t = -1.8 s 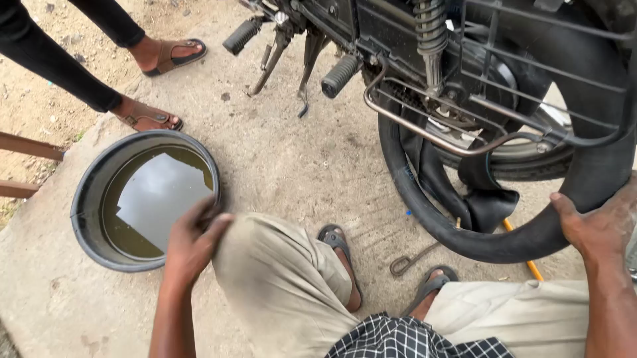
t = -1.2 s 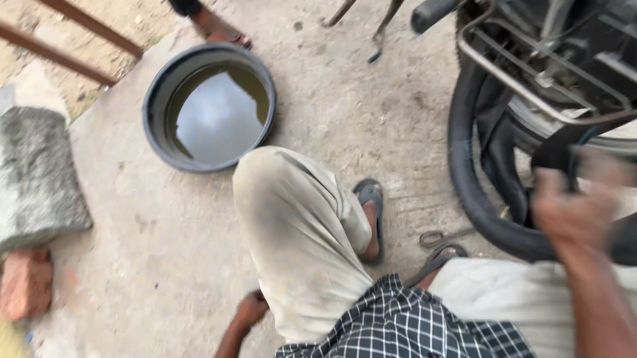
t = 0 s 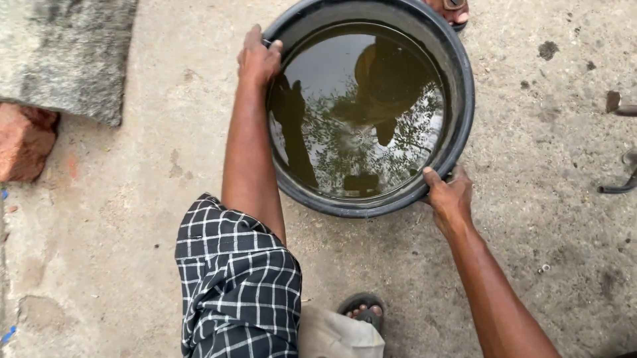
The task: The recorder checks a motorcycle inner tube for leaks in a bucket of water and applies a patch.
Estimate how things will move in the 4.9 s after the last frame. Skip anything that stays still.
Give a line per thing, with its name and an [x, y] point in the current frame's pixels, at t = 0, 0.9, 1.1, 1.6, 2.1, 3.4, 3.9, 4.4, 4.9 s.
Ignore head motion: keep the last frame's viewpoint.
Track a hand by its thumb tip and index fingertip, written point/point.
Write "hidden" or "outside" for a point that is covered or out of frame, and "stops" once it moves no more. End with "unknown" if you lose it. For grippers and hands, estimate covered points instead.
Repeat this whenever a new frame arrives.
black plastic water basin: [360, 104] [477, 198] [521, 255] outside outside outside stops
inflated black inner tube: [548, 355] [548, 355] [548, 355] [548, 355] [548, 355] outside outside outside outside
left hand: [277, 44]/[254, 27] [328, 128]/[327, 121] [368, 163]/[368, 157] [484, 242]/[486, 237] [516, 280]/[518, 273] outside outside outside [559, 353]/[523, 304]
right hand: [425, 170]/[434, 161] [484, 248]/[494, 237] [513, 298]/[532, 289] outside outside outside outside outside outside

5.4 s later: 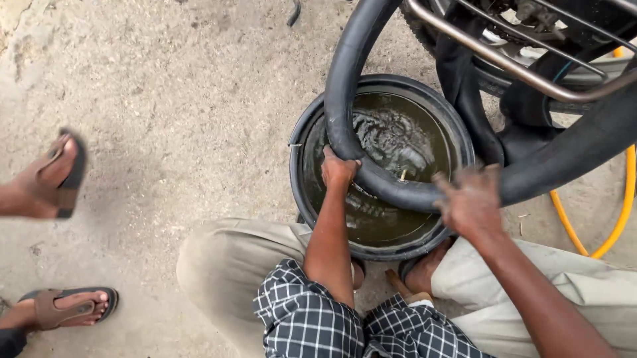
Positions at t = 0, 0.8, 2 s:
inflated black inner tube: [418, 195] [400, 195] [401, 201]
left hand: [360, 163]/[325, 147] [363, 166]/[338, 160] [365, 169]/[346, 170]
right hand: [439, 201]/[440, 173] [418, 193]/[413, 186] [418, 197]/[412, 186]

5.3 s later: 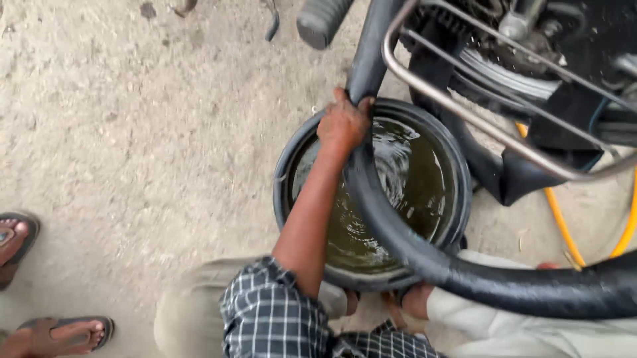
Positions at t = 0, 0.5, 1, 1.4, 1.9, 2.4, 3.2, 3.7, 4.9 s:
inflated black inner tube: [423, 259] [431, 229] [424, 245] [413, 231] [408, 219] [405, 217] [406, 218] [437, 255] [435, 229]
left hand: [371, 100]/[335, 91] [381, 160]/[336, 150] [372, 163]/[338, 152] [376, 166]/[341, 154] [383, 167]/[352, 164] [380, 167]/[359, 168] [384, 168]/[361, 170] [361, 168]/[325, 159] [368, 59]/[329, 32]

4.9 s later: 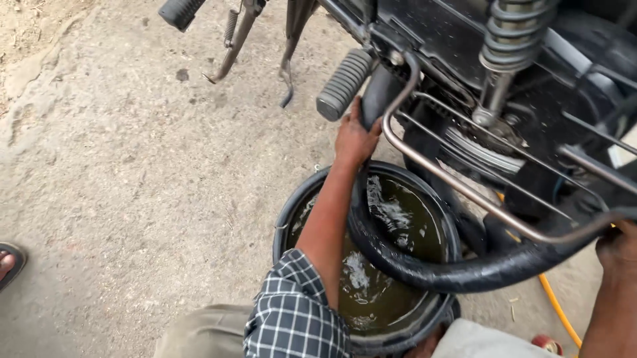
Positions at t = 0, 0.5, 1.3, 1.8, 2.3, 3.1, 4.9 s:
inflated black inner tube: [433, 275] [429, 331] [412, 277] [392, 256] [391, 258] [391, 260] [439, 311]
left hand: [381, 121]/[350, 98] [375, 190]/[350, 184] [381, 199]/[352, 183] [381, 200]/[353, 196] [383, 202]/[356, 201] [385, 204]/[357, 203] [398, 113]/[377, 101]

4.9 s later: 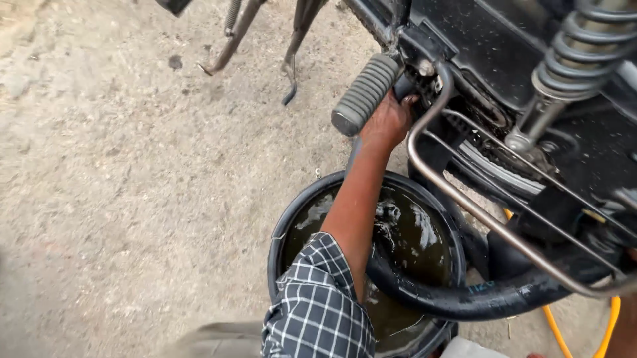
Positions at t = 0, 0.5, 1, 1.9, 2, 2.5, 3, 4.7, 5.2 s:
inflated black inner tube: [438, 300] [428, 325] [430, 286] [391, 238] [391, 237] [392, 242] [393, 240] [437, 292] [425, 325]
left hand: [414, 96]/[392, 83] [390, 140]/[378, 130] [388, 167]/[356, 159] [380, 189]/[353, 188] [381, 189]/[354, 187] [384, 192]/[357, 190] [386, 192]/[362, 188] [401, 92]/[378, 80] [369, 180]/[341, 169]

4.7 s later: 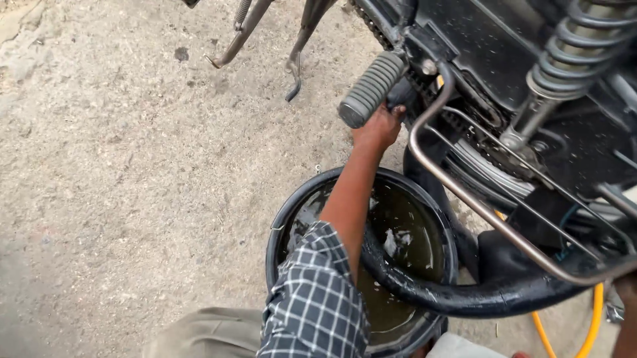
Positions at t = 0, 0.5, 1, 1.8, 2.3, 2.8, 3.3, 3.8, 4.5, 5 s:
inflated black inner tube: [438, 296] [427, 329] [424, 288] [397, 251] [397, 254] [397, 255] [402, 261] [456, 305] [451, 279] [409, 316]
left hand: [403, 105]/[380, 93] [372, 187]/[345, 177] [379, 194]/[345, 177] [387, 199]/[358, 195] [392, 198]/[366, 196] [391, 200]/[364, 198] [389, 205]/[362, 202] [380, 188]/[351, 180] [408, 98]/[376, 84] [393, 150]/[361, 139]

